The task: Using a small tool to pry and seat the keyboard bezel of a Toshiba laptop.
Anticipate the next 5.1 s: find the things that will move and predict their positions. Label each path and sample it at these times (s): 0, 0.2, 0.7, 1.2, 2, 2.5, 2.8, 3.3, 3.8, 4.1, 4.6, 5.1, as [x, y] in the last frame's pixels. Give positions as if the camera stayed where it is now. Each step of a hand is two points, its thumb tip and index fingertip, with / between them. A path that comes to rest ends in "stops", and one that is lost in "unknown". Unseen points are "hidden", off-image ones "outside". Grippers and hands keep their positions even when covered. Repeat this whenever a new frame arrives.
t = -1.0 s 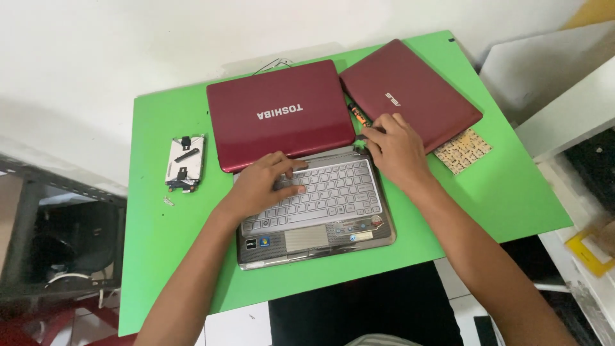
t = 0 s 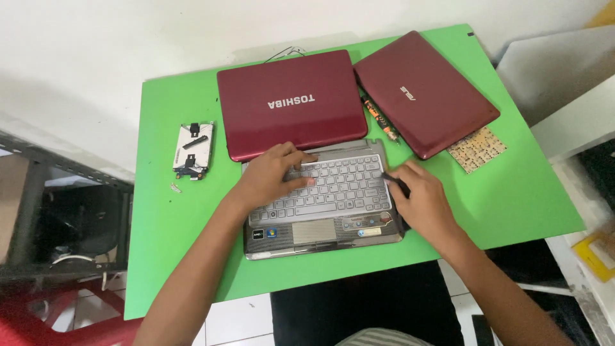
small black hand tool: [399, 185] [403, 210] [367, 153] [372, 148] [327, 154] [301, 157] [263, 170] [342, 155] [367, 136] [328, 150] [308, 165] [307, 163]
left hand: [311, 181]/[311, 163] [312, 181]/[314, 162] [319, 185]/[322, 176] [280, 167]/[279, 156] [256, 174]/[248, 168] [254, 175]/[246, 169] [253, 174]/[246, 168] [252, 175]/[246, 170] [254, 176]/[246, 170] [253, 175]/[245, 170] [247, 171]/[245, 170] [254, 173]/[245, 171]
right hand: [390, 185]/[389, 180] [392, 202]/[388, 198] [360, 152]/[359, 146] [364, 149]/[363, 142] [294, 157]/[298, 158] [301, 158]/[300, 157] [269, 174]/[270, 175] [341, 161]/[339, 160] [363, 144]/[360, 139] [325, 154]/[321, 150] [303, 165]/[300, 165] [304, 165]/[299, 158]

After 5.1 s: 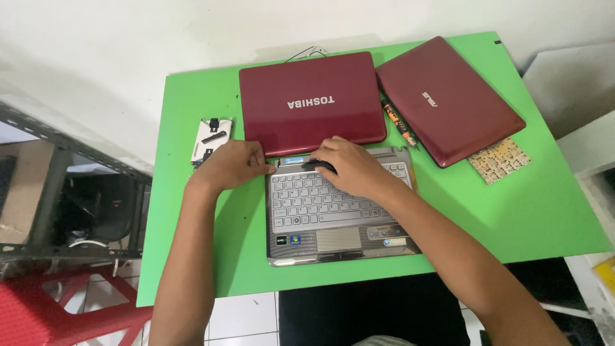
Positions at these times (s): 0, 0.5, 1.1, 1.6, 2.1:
small black hand tool: [323, 165] [323, 165] [325, 166] [366, 168] hidden
left hand: [269, 172]/[260, 170] [269, 171]/[259, 168] [269, 174]/[260, 170] [266, 180]/[264, 169] [275, 161]/[274, 154]
right hand: [319, 167]/[315, 160] [319, 167]/[314, 160] [319, 169]/[316, 160] [323, 171]/[319, 158] [331, 145]/[325, 137]

